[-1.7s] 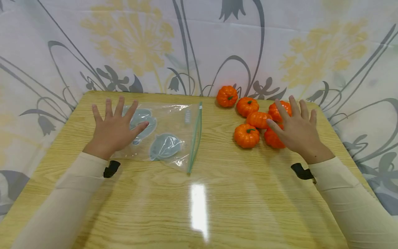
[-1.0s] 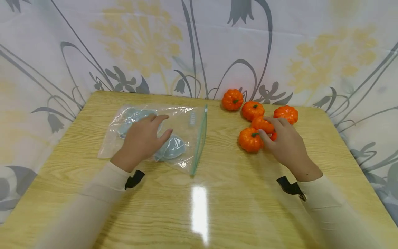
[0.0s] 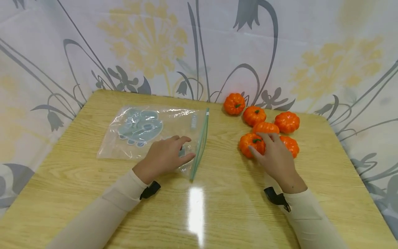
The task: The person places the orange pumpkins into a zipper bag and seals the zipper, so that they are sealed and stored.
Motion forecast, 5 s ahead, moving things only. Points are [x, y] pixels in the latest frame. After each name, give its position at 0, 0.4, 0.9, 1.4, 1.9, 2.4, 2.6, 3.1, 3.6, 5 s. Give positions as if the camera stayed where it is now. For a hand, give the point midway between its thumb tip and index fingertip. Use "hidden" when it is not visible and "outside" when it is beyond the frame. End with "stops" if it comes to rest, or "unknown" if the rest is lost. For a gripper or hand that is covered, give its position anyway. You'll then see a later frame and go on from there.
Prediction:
small orange pumpkin: [252, 145] [252, 145] [251, 144] [249, 144] [245, 145] [239, 150] [236, 150] [225, 143] [216, 145] [216, 143]
left hand: [195, 148] [196, 151] [198, 158] [198, 159] [198, 160] [198, 161] [198, 161] [198, 161] [198, 162] [195, 158]
right hand: [255, 141] [252, 143] [252, 143] [250, 143] [246, 144] [239, 149] [237, 149] [225, 143] [216, 144] [216, 143]

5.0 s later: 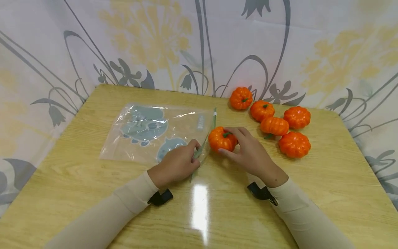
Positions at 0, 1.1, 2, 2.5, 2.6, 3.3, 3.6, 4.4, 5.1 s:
small orange pumpkin: [222, 140] [220, 143] [220, 142] [218, 142] [217, 142] [214, 141] [212, 142] [209, 143] [208, 143]
left hand: [200, 155] [205, 151] [211, 154] [212, 155] [212, 155] [212, 155] stops

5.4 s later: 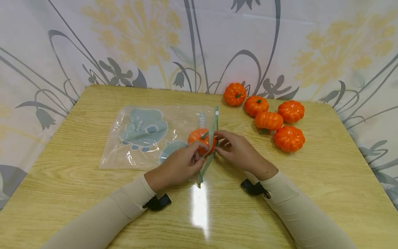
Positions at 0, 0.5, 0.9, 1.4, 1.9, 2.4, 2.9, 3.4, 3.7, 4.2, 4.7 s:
small orange pumpkin: [269, 121] [269, 121] [269, 121] [269, 121] [269, 121] [269, 121] [266, 119] [266, 120] [266, 120] [265, 121] [260, 119]
right hand: [215, 141] [222, 135] [227, 131] [232, 128] [240, 123] [248, 119] [256, 116] [257, 118] [260, 118] [260, 119] [257, 117]

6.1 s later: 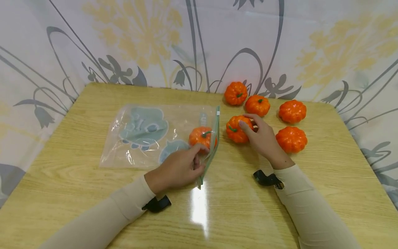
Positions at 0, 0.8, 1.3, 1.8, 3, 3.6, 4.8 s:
small orange pumpkin: [239, 129] [231, 136] [230, 138] [229, 140] [224, 143] [223, 143] [217, 138]
right hand: [242, 118] [233, 124] [232, 126] [230, 127] [224, 132] stops

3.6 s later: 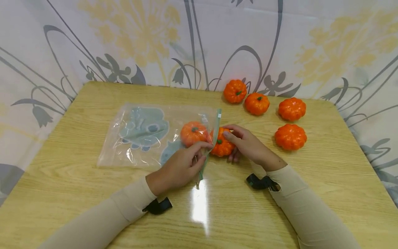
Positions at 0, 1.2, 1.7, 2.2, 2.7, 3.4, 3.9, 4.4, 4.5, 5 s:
small orange pumpkin: [222, 142] [216, 136] [214, 136] [213, 136] [211, 136] [209, 136] [205, 135] stops

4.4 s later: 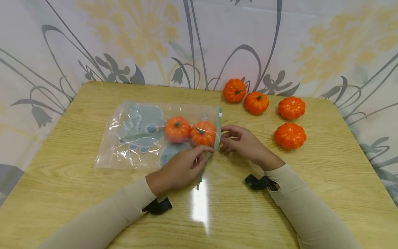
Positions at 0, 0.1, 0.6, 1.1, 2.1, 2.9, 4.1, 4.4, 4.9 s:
right hand: [220, 134] [221, 134] [224, 132] [232, 122] [235, 98] [233, 94] [228, 92] [229, 93] [231, 97]

